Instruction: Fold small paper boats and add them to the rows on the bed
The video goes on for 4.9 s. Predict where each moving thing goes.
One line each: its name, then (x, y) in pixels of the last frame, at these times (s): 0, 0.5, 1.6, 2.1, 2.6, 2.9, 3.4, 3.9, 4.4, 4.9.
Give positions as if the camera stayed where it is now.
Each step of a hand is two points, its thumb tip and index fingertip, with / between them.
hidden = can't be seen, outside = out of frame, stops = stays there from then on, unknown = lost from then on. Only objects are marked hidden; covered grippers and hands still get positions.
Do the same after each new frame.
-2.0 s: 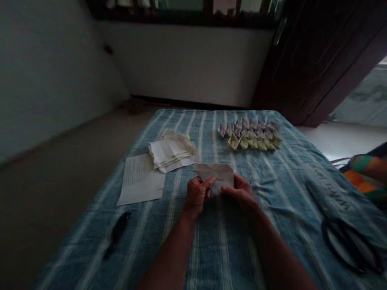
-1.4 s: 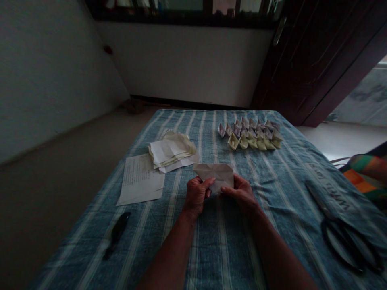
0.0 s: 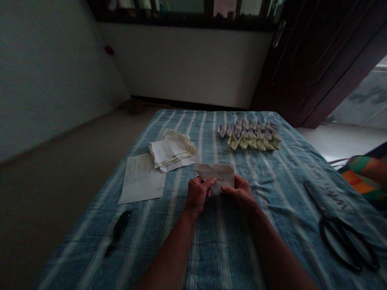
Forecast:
white folded paper: (216, 176) (213, 179) (210, 194) (209, 194) (206, 193) (205, 192) (205, 190) (209, 186) stops
left hand: (216, 178)/(212, 184) (214, 181)/(210, 186) (202, 194)/(199, 202) (201, 194)/(197, 201) (197, 192)/(193, 201) (196, 191)/(192, 200) (196, 189)/(191, 200) (206, 199)/(203, 201) (203, 196)/(201, 199) (199, 191)/(197, 199)
right hand: (222, 188)/(220, 178) (228, 186)/(227, 175) (226, 206)/(230, 197) (223, 207)/(228, 196) (219, 205)/(223, 195) (218, 206)/(222, 197) (216, 208)/(219, 199) (220, 205)/(223, 198) (215, 207)/(218, 200) (215, 207)/(218, 201)

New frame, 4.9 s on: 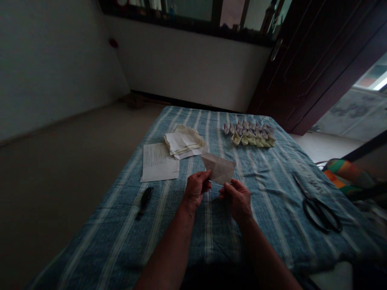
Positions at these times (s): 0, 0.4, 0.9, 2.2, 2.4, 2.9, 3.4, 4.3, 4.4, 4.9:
white folded paper: (219, 168) (219, 169) (219, 168) (219, 169) (219, 168) (219, 168) (218, 169) (215, 177) (213, 178) (212, 181)
left hand: (212, 171)/(209, 178) (213, 172)/(209, 179) (214, 172)/(210, 179) (216, 175)/(212, 178) (217, 176)/(214, 178) (217, 176)/(214, 178) (216, 175)/(211, 179) (214, 177)/(209, 187) (209, 180)/(205, 187) (207, 186)/(212, 183)
right hand: (225, 183)/(226, 180) (224, 182)/(225, 180) (224, 183)/(224, 181) (225, 184)/(225, 181) (224, 183)/(225, 181) (224, 184)/(224, 180) (221, 191)/(232, 171) (222, 193)/(216, 190) stops

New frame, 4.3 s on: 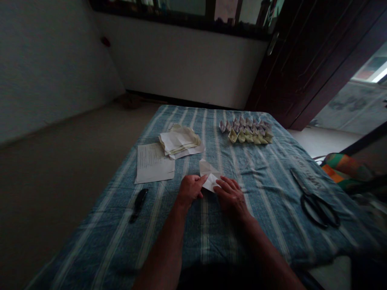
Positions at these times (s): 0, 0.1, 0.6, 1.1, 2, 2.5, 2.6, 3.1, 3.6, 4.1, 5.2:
left hand: (210, 177)/(205, 187) (205, 180)/(201, 187) (203, 186)/(208, 183) (202, 191)/(206, 182) (202, 187)/(208, 184) (205, 187)/(208, 189) stops
right hand: (218, 192)/(212, 190) (217, 194)/(211, 192) (216, 193)/(211, 193) (213, 183)/(211, 180) (213, 180)/(212, 177) (213, 180)/(212, 177) (214, 180)/(212, 176) (215, 182)/(215, 178) (222, 181)/(218, 178) (214, 184)/(211, 183) (215, 184)/(213, 183)

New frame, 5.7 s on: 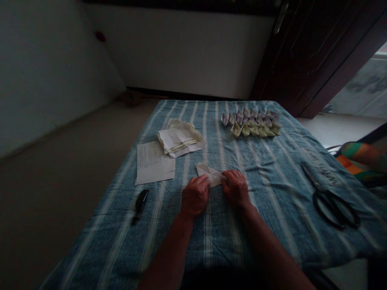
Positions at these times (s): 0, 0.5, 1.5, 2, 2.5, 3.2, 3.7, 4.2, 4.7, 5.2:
white folded paper: (212, 175) (213, 177) (214, 182) (214, 184) (215, 185) (215, 182) (216, 180) (214, 179) stops
left hand: (208, 183)/(212, 184) (206, 185)/(211, 183) (206, 185)/(213, 185) (208, 185)/(213, 184) (211, 184)/(213, 185) (209, 179)/(214, 179) (210, 176)/(216, 176) (212, 192)/(214, 185) (209, 185)/(214, 185) (207, 185)/(211, 187)
right hand: (224, 179)/(220, 177) (225, 180)/(222, 183) (216, 201)/(214, 209) (224, 194)/(215, 192) (224, 177)/(217, 175) (224, 180)/(220, 181) (223, 180)/(218, 182) (222, 182)/(219, 185) (225, 182)/(218, 177) (222, 182)/(216, 182)

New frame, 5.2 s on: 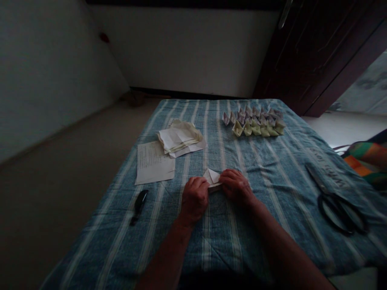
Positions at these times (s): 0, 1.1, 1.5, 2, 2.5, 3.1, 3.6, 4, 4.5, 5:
left hand: (207, 186)/(211, 188) (205, 184)/(205, 187) (202, 185)/(202, 187) (197, 184)/(199, 187) (196, 184)/(199, 186) (196, 184)/(201, 180) (194, 186)/(201, 185) (192, 186)/(198, 185) (219, 199)/(220, 187) (220, 202)/(216, 184)
right hand: (223, 183)/(217, 183) (220, 178)/(222, 180) (221, 177)/(223, 178) (223, 175)/(222, 178) (224, 174)/(221, 177) (224, 173)/(221, 175) stops

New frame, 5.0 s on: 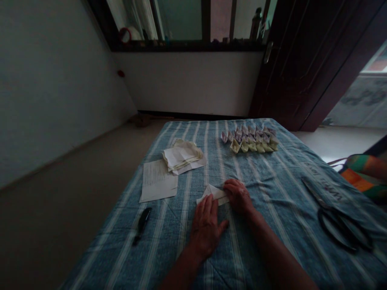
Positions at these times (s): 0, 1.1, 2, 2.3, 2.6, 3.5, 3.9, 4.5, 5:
white folded paper: (213, 193) (212, 193) (213, 193) (214, 194) (214, 195) (214, 196) (215, 194) (216, 186) (215, 180)
left hand: (222, 220)/(218, 200) (227, 215)/(222, 199) (223, 223)/(217, 201) (222, 223)/(215, 202) (221, 222)/(216, 203) (215, 222)/(211, 204) (214, 219)/(211, 202) (212, 207)/(210, 192) (214, 198)/(212, 185)
right hand: (225, 189)/(221, 190) (225, 200)/(219, 202) (221, 206)/(220, 207) (220, 205)/(220, 207) (219, 206)/(219, 206) (222, 201)/(223, 202) (222, 201)/(224, 202) (222, 196)/(224, 196) (221, 188)/(225, 188)

